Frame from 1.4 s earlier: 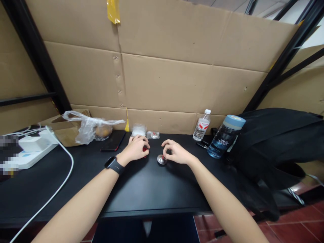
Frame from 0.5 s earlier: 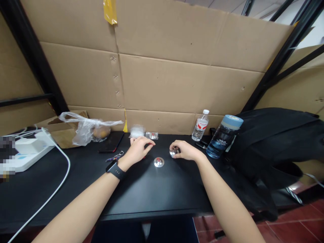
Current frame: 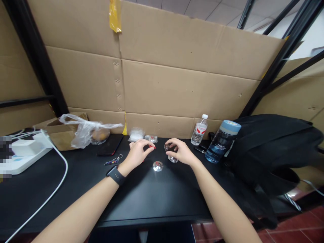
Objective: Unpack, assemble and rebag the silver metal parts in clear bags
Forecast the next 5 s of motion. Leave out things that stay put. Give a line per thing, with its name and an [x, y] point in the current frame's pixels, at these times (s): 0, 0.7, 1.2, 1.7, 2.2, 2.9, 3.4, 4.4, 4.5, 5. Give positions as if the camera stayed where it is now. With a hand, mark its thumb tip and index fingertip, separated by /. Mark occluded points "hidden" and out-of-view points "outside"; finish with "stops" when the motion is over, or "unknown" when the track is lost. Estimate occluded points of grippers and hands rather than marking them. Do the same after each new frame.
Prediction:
silver metal disc with red peg: [158, 166] [158, 166] [158, 166] [158, 166] [157, 166] [158, 152] [158, 151] [172, 143] [172, 145] [169, 165]
silver metal disc: [170, 148] [159, 147] [158, 147] [159, 155] [155, 153] [156, 151] [157, 151] hidden hidden hidden
small clear plastic bag: hidden hidden hidden hidden hidden hidden hidden [158, 151] [160, 157] [157, 158]
left hand: [154, 148]/[155, 149] [155, 147]/[156, 147] [156, 147]/[156, 148] [159, 154]/[160, 152] [154, 151]/[156, 152] [156, 149]/[155, 148] [151, 147]/[152, 145] [151, 156]/[151, 158] [153, 163]/[154, 165] [155, 174]/[163, 172]
right hand: [168, 154]/[166, 146] [156, 154]/[160, 147] [160, 149]/[159, 150] [160, 153]/[160, 155] [159, 165]/[158, 165] [158, 150]/[160, 150] [157, 156]/[157, 146] [168, 148]/[168, 138] [168, 151]/[167, 141] [167, 175]/[167, 169]

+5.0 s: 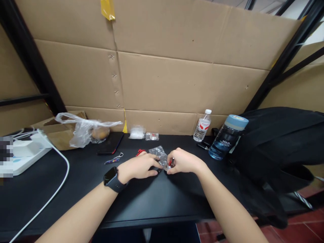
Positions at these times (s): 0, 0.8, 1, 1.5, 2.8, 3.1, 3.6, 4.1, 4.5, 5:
silver metal disc with red peg: [171, 163] [161, 159] [160, 157] [162, 154] [160, 152] [161, 153] [160, 153] [158, 150] [158, 150] [159, 146]
small clear plastic bag: [158, 156] [159, 159] [158, 158] [165, 158] [160, 149] [161, 152] [160, 152] [158, 150] [158, 149] [159, 146]
left hand: [157, 173]/[165, 170] [153, 173]/[163, 174] [153, 170]/[159, 174] [158, 163]/[160, 156] [153, 150]/[154, 146] [154, 151]/[157, 152] [156, 160]/[159, 154] [153, 147]/[154, 146] stops
right hand: [169, 173]/[169, 167] [162, 159]/[161, 151] [161, 156]/[161, 150] [175, 160]/[164, 153] [166, 152]/[168, 152] [168, 155]/[163, 152] [166, 156]/[163, 152] [163, 150]/[162, 151] [162, 152]/[161, 147] [164, 148]/[164, 146]

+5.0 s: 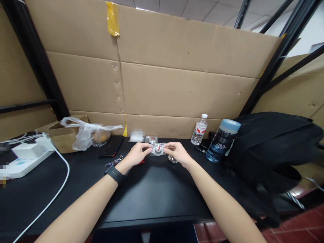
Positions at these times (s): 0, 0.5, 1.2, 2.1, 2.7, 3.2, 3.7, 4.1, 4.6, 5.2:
silver metal disc with red peg: [158, 149] [158, 149] [166, 142] [163, 140] stops
small clear plastic bag: [158, 149] [158, 149] [166, 142] [163, 140] stops
silver metal disc: hidden hidden [174, 157] [172, 156] [173, 160] [167, 153] [157, 148] [157, 149] [158, 157] [161, 171]
small red plastic peg: hidden hidden hidden hidden [151, 151] [153, 148] [154, 148] [153, 148] [161, 157] [162, 168]
left hand: [153, 149]/[155, 149] [153, 148]/[154, 148] [139, 150]/[142, 151] [147, 149]/[148, 150] [152, 152]/[153, 151] [154, 148]/[154, 149] [156, 149]/[157, 149] [155, 149]/[156, 149] [141, 144]/[144, 145] [133, 146]/[137, 143]
right hand: [163, 151]/[163, 149] [161, 151]/[163, 150] [170, 142]/[172, 139] [173, 163]/[168, 153] [176, 168]/[168, 159] [168, 160]/[163, 150] [158, 155]/[158, 148] [159, 151]/[159, 150] [162, 156]/[162, 158] [164, 168]/[164, 168]

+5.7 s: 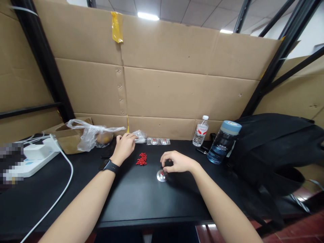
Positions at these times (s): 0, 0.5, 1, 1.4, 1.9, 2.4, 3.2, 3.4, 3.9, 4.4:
silver metal disc: [162, 175] [162, 176] [162, 176] [162, 176] [162, 176] [162, 176] [162, 176] [162, 176] [161, 175] [159, 155]
silver metal disc: hidden [176, 158] [176, 158] [176, 157] [163, 146] [159, 147] [158, 153] [157, 155] [157, 154] [156, 152]
small clear plastic bag: [139, 136] [161, 150] [159, 153] [159, 153] [159, 153] [159, 153] [159, 153] [159, 153] [159, 153] hidden
small red plastic peg: [163, 173] [162, 174] [162, 174] [162, 174] [162, 174] [162, 174] [162, 174] [162, 174] [162, 174] [161, 155]
small red plastic peg: hidden hidden hidden hidden [151, 145] [156, 148] [156, 150] [156, 151] [156, 153] hidden
left hand: [135, 141]/[139, 140] [153, 157]/[163, 157] [141, 151]/[146, 151] [144, 154]/[144, 155] [153, 147]/[154, 146] [156, 148]/[158, 149] [154, 148]/[159, 147] [160, 155]/[161, 153] [158, 153]/[159, 153] [155, 148]/[155, 150]
right hand: [166, 170]/[164, 169] [177, 166]/[173, 157] [178, 165]/[173, 157] [177, 163]/[173, 156] [164, 153]/[164, 140] [157, 155]/[161, 148] [162, 153]/[162, 155] [162, 153]/[162, 155] [164, 178]/[161, 171] [163, 156]/[163, 156]

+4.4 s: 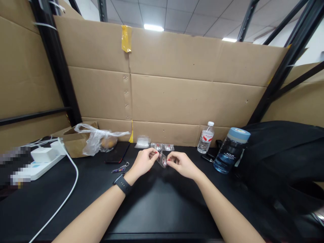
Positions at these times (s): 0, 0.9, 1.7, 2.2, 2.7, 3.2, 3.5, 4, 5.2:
silver metal disc: [164, 161] [165, 158] [176, 160] [171, 166] [170, 165] [164, 164] [163, 163] hidden [162, 164]
left hand: [160, 154]/[160, 156] [162, 157]/[163, 159] [161, 168]/[163, 167] [160, 168]/[165, 169] [158, 175]/[165, 172] [158, 177]/[165, 174] [158, 177]/[165, 175] [156, 170]/[162, 165] [158, 167]/[159, 166]
right hand: [167, 163]/[168, 163] [164, 162]/[163, 152] [176, 167]/[174, 161] [170, 172]/[169, 168] [167, 170]/[168, 167] [169, 167]/[166, 168] [166, 165]/[166, 160] [166, 159]/[165, 155] [168, 168]/[165, 165]

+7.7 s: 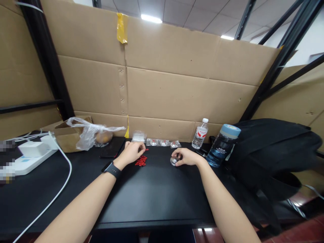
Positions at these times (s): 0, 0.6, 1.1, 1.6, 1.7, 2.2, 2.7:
silver metal disc: [175, 160] [159, 150] stops
small red plastic peg: [147, 149] [155, 149] stops
left hand: [144, 150]/[145, 150] [157, 150]/[158, 152] [157, 150]/[159, 151] [157, 150]/[159, 151] [157, 150]/[158, 152] [157, 151]/[158, 152] [156, 148]/[159, 148]
right hand: [176, 166]/[172, 158] [158, 157]/[160, 147] [157, 157]/[161, 149] [158, 157]/[161, 150] [158, 157]/[160, 150] [157, 156]/[161, 152] [160, 152]/[160, 154]

